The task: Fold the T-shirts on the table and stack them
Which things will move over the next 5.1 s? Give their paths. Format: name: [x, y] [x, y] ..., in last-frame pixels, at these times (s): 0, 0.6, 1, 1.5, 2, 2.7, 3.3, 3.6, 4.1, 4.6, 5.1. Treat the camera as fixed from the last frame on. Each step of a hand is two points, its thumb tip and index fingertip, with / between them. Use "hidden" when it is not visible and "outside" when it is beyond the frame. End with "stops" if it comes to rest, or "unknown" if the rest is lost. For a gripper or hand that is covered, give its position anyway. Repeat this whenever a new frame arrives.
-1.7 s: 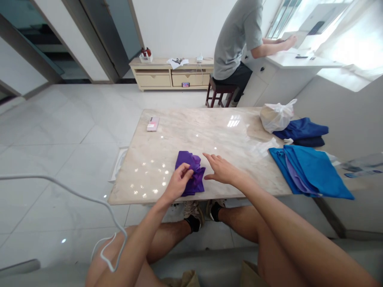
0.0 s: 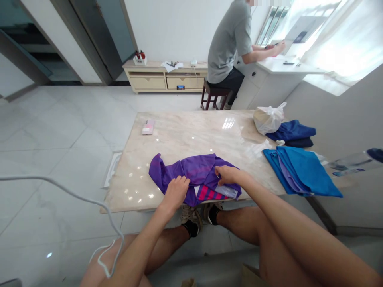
purple T-shirt with pink striped sleeve: [195, 177] [187, 163] [181, 165] [172, 172] [178, 175] [171, 171] [181, 174] [179, 172] [181, 177] [181, 179] [181, 182]
left hand: [186, 184]/[189, 182] [155, 166]/[155, 162] [187, 176]/[185, 164] [173, 168]/[172, 166] [176, 166]/[177, 166] [181, 180]/[182, 167] [181, 169]/[176, 160] [178, 168]/[176, 157] [186, 173]/[185, 160] [186, 176]/[181, 160] [184, 176]/[182, 165]
right hand: [220, 184]/[217, 175] [224, 149]/[216, 147] [190, 173]/[180, 176] [183, 177]/[183, 165] [191, 164]/[193, 168] [185, 165]/[183, 170] [188, 172]/[188, 172] [192, 155]/[184, 160] [190, 162]/[185, 162] [179, 170]/[177, 172] [184, 161]/[184, 179]

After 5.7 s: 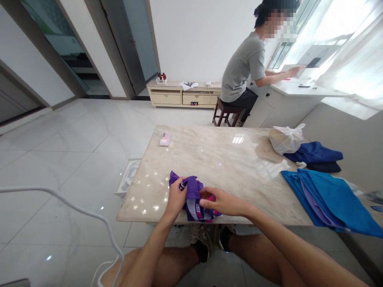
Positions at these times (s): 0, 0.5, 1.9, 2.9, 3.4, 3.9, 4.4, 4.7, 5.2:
purple T-shirt with pink striped sleeve: [193, 198] [192, 196] [200, 196] outside outside [324, 284] [293, 255] outside [272, 271]
left hand: [193, 181]/[193, 179] [184, 177]/[185, 176] [180, 179]/[181, 172] outside outside outside/[160, 253] [131, 273]/[141, 240] [109, 277]/[120, 279] [113, 262]/[112, 268]
right hand: [198, 205]/[198, 199] [207, 220]/[203, 213] [228, 195]/[223, 192] outside outside outside unknown

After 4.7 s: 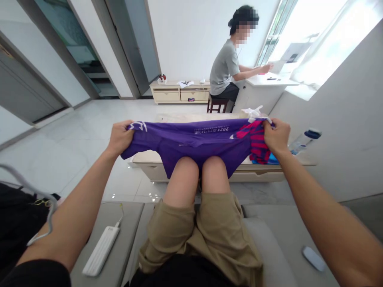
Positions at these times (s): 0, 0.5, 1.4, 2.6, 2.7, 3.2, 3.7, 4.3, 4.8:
purple T-shirt with pink striped sleeve: [197, 143] [194, 147] [198, 155] [196, 153] [196, 153] [195, 146] [196, 147] [198, 152] [196, 153]
left hand: [135, 128]/[138, 131] [135, 140]/[134, 146] [182, 153]/[179, 147] [183, 129]/[180, 125] [183, 129]/[180, 125] [182, 143]/[181, 137] [182, 154]/[180, 152] [187, 141]/[186, 137] [184, 145]/[182, 140]
right hand: [262, 120]/[260, 125] [255, 132]/[256, 136] [213, 153]/[217, 148] [207, 128]/[212, 125] [208, 128]/[212, 125] [208, 143]/[211, 138] [210, 152]/[215, 152] [208, 143]/[212, 138] [207, 147]/[211, 142]

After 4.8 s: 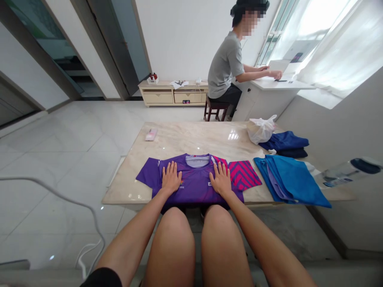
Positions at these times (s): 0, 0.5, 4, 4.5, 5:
left hand: [180, 173]/[176, 163] [183, 176]/[181, 166] [201, 177]/[197, 174] [203, 181]/[198, 178] [198, 183]/[194, 179]
right hand: [211, 174]/[215, 165] [209, 175]/[211, 166] [235, 174]/[241, 178] [242, 171]/[244, 172] [244, 169]/[243, 167]

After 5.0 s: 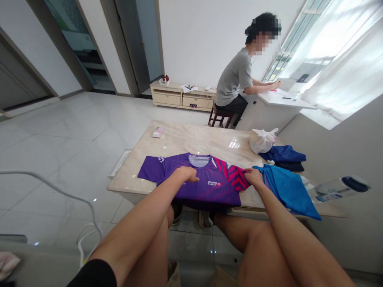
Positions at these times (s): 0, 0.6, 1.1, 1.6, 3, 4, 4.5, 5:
left hand: [199, 181]/[195, 177] [196, 174]/[192, 172] [194, 176]/[190, 175] [194, 177]/[191, 174] [156, 164]/[149, 158] [161, 161]/[161, 158] [184, 165]/[183, 165] [188, 174]/[187, 173]
right hand: [243, 174]/[242, 172] [243, 170]/[247, 165] unknown

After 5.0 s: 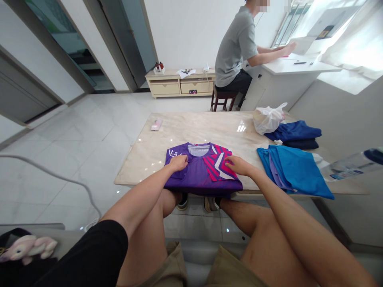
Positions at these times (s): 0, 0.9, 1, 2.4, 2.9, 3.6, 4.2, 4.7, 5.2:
purple T-shirt with pink striped sleeve: [199, 171] [199, 171] [199, 171] [196, 162] [197, 138] [198, 147] stops
left hand: [187, 163]/[186, 163] [166, 153]/[166, 152] [166, 154]/[166, 151] [175, 132]/[177, 130] [171, 124]/[171, 125] [173, 156]/[176, 158] [203, 176]/[201, 170] [207, 173]/[205, 169] [207, 174]/[204, 170]
right hand: [226, 163]/[223, 163] [240, 153]/[239, 154] [238, 153]/[237, 154] [223, 131]/[223, 131] [228, 123]/[229, 123] [235, 153]/[233, 152] [223, 159]/[222, 156] [232, 165]/[229, 156] [233, 166]/[231, 158]

